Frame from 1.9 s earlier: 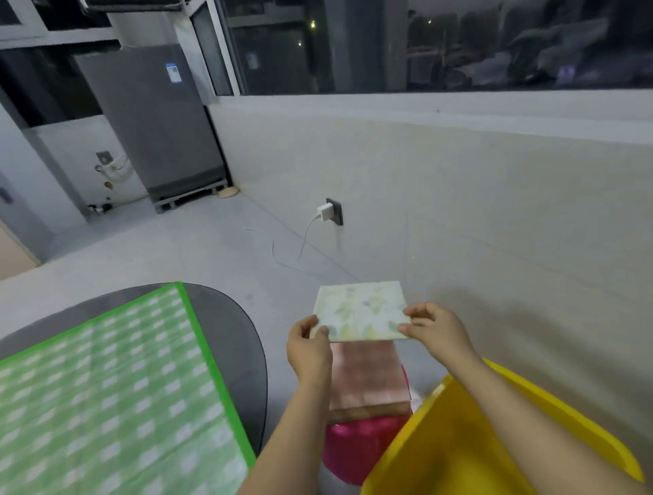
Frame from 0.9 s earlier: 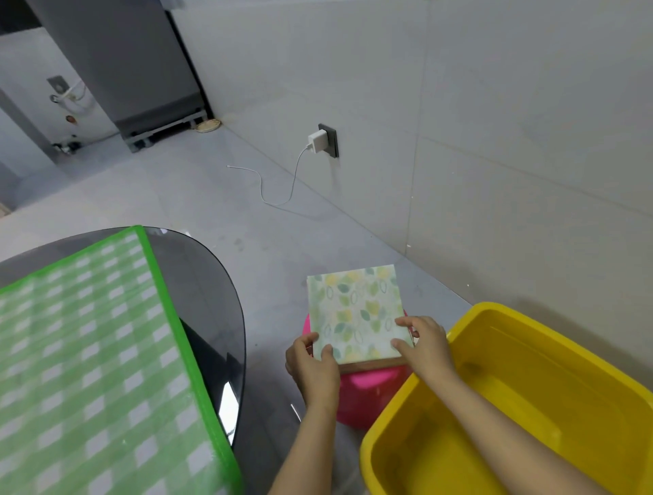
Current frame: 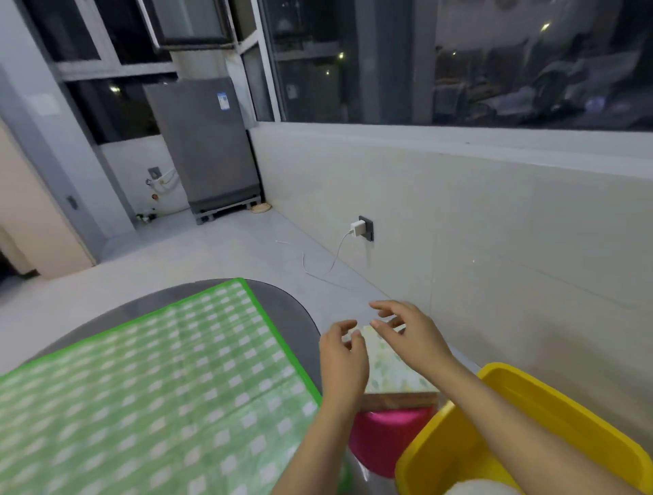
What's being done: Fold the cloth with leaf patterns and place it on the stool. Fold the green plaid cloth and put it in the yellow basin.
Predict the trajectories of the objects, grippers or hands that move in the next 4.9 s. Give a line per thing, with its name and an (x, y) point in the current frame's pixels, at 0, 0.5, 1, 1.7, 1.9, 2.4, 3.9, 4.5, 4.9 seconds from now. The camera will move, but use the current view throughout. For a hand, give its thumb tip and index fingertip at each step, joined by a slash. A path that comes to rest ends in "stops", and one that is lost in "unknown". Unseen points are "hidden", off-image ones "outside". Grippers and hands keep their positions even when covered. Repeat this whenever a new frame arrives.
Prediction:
green plaid cloth: (168, 393) (168, 393) (168, 393) (184, 405) (181, 406) (177, 386) (192, 389) (191, 389) (182, 393)
left hand: (354, 329)/(356, 318) (186, 447)/(195, 432) outside outside outside outside outside/(114, 427) (112, 486)/(112, 436) outside/(117, 438)
right hand: (372, 320)/(368, 303) (207, 435)/(196, 413) outside outside outside outside (115, 441)/(124, 416) (185, 433)/(183, 394) (239, 399)/(245, 362)

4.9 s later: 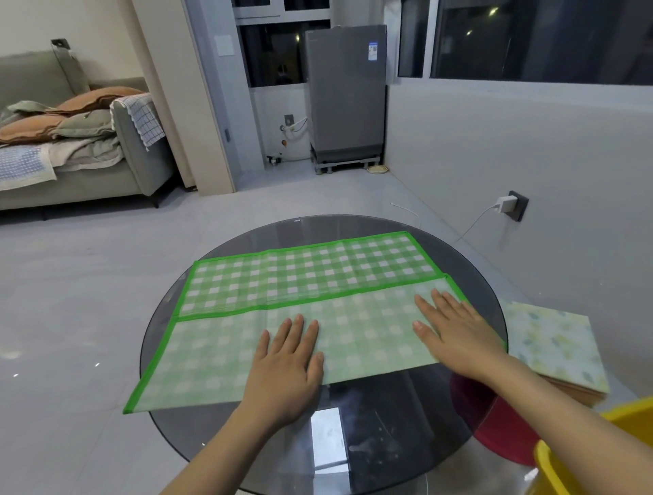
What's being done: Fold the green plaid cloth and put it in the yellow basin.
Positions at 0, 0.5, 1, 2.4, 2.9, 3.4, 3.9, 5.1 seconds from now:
green plaid cloth: (311, 308) (317, 304) (316, 306) (317, 325) (316, 308) (319, 335) (319, 342) (326, 345)
left hand: (317, 354)/(316, 312) (320, 351)/(314, 314) (232, 357)/(234, 325) (277, 245)/(275, 244) (266, 232)/(264, 235) (279, 353)/(272, 353) (288, 392)/(281, 390) (319, 311)/(316, 284)
right hand: (417, 318)/(418, 289) (332, 335)/(325, 305) (333, 336)/(326, 305) (338, 235)/(340, 235) (356, 219)/(358, 221) (387, 335)/(392, 336) (388, 371)/(395, 367) (407, 288)/(409, 266)

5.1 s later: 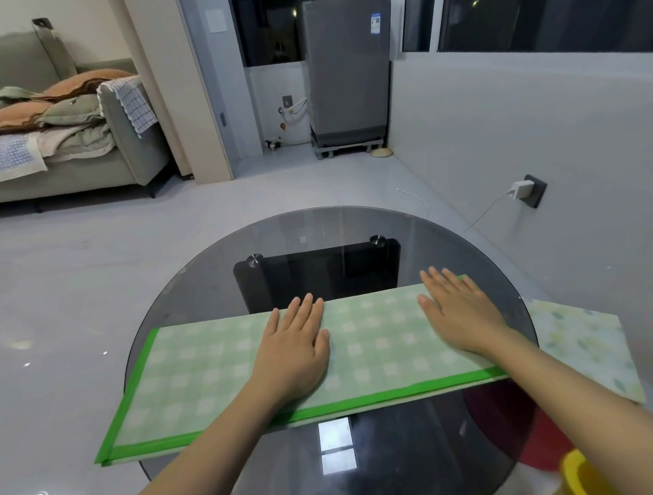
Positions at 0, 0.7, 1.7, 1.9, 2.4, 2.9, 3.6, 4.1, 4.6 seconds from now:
green plaid cloth: (332, 357) (323, 357) (340, 356) (337, 357) (341, 356) (374, 356) (392, 346) (370, 344) (351, 342)
left hand: (323, 323)/(319, 290) (293, 323)/(294, 293) (210, 337)/(181, 316) (185, 340)/(154, 305) (158, 292)/(160, 309) (304, 252)/(305, 261) (353, 292)/(348, 292) (326, 326)/(324, 310) (328, 367)/(297, 351)
right hand: (422, 293)/(423, 267) (319, 326)/(318, 292) (255, 409)/(260, 335) (244, 433)/(252, 342) (262, 419)/(263, 340) (366, 308)/(356, 304) (382, 367)/(372, 336) (396, 348)/(371, 339) (370, 313)/(355, 317)

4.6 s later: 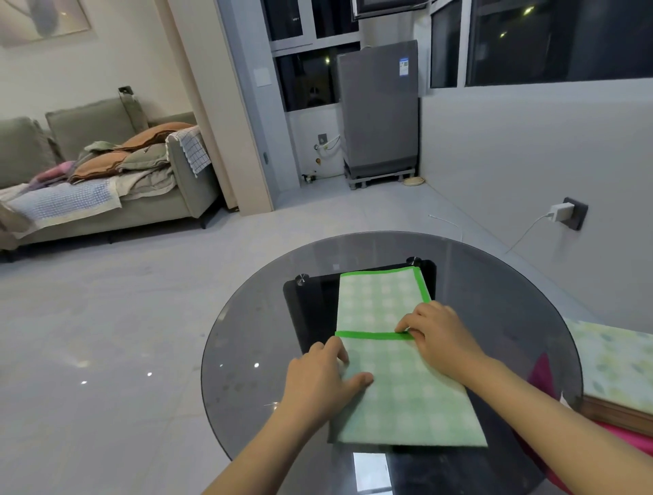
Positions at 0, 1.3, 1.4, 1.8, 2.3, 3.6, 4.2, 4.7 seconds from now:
green plaid cloth: (393, 349) (392, 350) (392, 350) (394, 348) (394, 349) (398, 383) (404, 388) (398, 383)
left hand: (373, 369)/(345, 355) (371, 375)/(365, 334) (372, 371)/(364, 334) (350, 320)/(352, 306) (344, 316)/(338, 320) (345, 325)/(347, 330) (385, 343)/(379, 314) (363, 345)/(348, 325)
right hand: (410, 325)/(395, 328) (429, 387)/(419, 331) (420, 376)/(421, 335) (429, 319)/(420, 302) (432, 317)/(433, 328) (432, 318)/(435, 327) (406, 341)/(407, 312) (419, 331)/(420, 322)

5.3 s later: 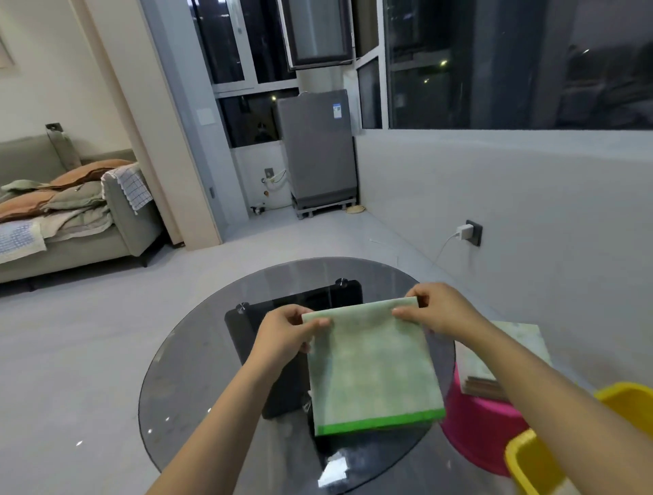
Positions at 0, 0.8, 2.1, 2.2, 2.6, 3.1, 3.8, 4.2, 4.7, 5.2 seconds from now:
green plaid cloth: (373, 364) (537, 278) (504, 348) (503, 350) (499, 356) (506, 350) outside outside outside outside
stack of folded pink and brown cloths: (487, 388) (487, 388) (487, 388) (487, 388) (509, 397) (516, 390) outside outside outside outside
left hand: (331, 319)/(320, 322) (497, 261)/(494, 270) (481, 343)/(463, 344) (476, 340)/(460, 345) (475, 340)/(463, 361) (478, 337)/(455, 331) (649, 426)/(629, 379) outside/(634, 433) outside/(605, 460) outside/(607, 470)
right hand: (391, 310)/(405, 312) (573, 264)/(578, 270) (537, 347)/(547, 340) (537, 347)/(544, 344) (531, 356)/(536, 361) (538, 349)/(549, 342) outside outside outside outside

